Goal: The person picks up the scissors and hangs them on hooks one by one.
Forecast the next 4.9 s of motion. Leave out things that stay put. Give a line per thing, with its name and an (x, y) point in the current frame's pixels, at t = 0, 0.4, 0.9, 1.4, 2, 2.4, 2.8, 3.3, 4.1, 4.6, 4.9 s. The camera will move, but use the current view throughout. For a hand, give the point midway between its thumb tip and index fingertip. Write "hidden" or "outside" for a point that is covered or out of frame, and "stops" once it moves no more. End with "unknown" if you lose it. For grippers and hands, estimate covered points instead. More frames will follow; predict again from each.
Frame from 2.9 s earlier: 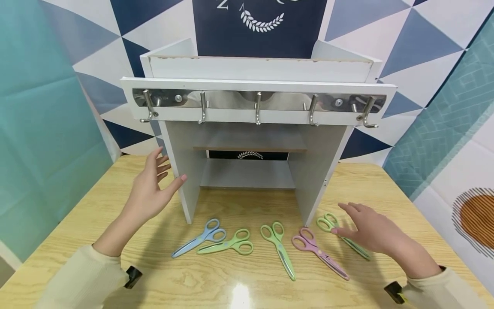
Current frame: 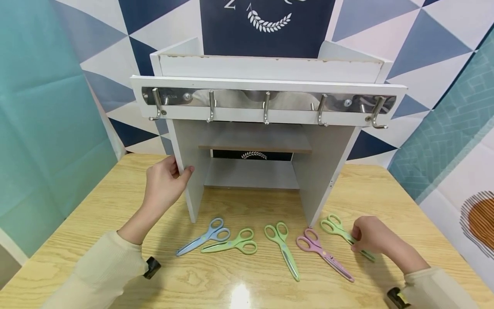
light green scissors: (346, 235) (345, 235) (345, 234) (345, 231) (348, 227) (348, 225) (351, 222) (353, 212) (364, 203) (365, 201) (364, 198)
right hand: (361, 243) (361, 243) (361, 241) (361, 241) (360, 240) (359, 235) (360, 229) (363, 220) (369, 215) (370, 213) (370, 210)

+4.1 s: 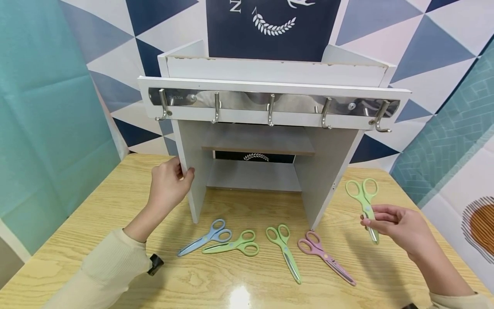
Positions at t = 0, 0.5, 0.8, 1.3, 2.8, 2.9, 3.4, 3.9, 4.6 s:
light green scissors: (366, 206) (367, 204) (366, 201) (368, 199) (369, 187) (369, 185) (371, 178) (371, 167) (372, 159)
right hand: (371, 218) (372, 216) (373, 213) (373, 210) (376, 201) (376, 199) (380, 193) (377, 184) (377, 175)

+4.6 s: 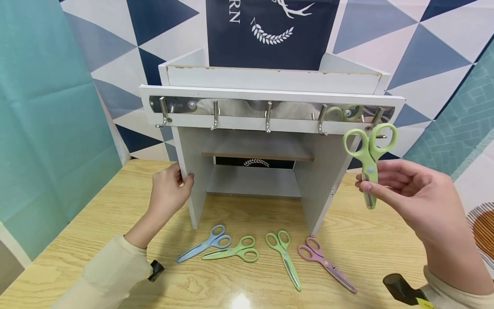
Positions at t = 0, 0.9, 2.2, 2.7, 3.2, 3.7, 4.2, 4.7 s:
light green scissors: (370, 164) (369, 159) (359, 163) stops
right hand: (374, 180) (375, 174) (364, 177) (359, 187) (357, 204) (351, 224) (350, 237) (343, 247)

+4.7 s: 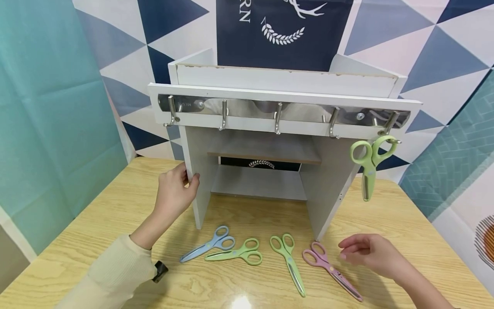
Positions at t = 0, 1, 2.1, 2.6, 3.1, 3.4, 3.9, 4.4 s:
pink scissors: (329, 268) (329, 268) (328, 267) (328, 266) (329, 265) (330, 262) (330, 253) (328, 247)
right hand: (350, 253) (345, 274) (342, 276) (341, 276) (342, 277) (342, 274) (343, 268) (338, 262)

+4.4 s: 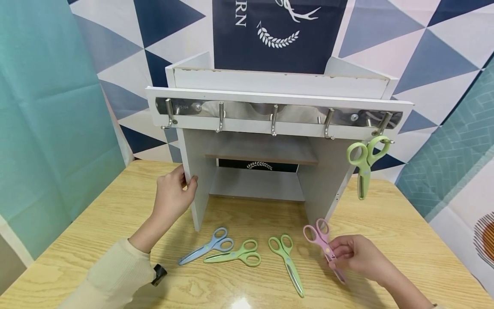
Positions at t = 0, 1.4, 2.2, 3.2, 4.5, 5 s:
pink scissors: (326, 247) (309, 234) (307, 222) (309, 209) (315, 190) (314, 186)
right hand: (336, 261) (317, 247) (316, 234) (318, 223) (324, 208) (324, 203)

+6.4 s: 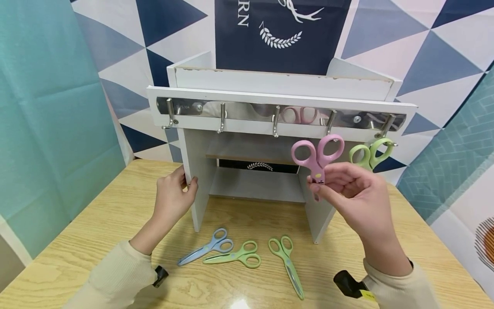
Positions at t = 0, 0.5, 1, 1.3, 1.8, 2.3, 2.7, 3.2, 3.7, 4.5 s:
pink scissors: (318, 169) (321, 159) (317, 159) (315, 161) (317, 166) stops
right hand: (325, 183) (324, 173) (321, 174) (320, 175) (322, 179) (321, 189) (312, 200) (308, 219) (305, 233) (301, 257)

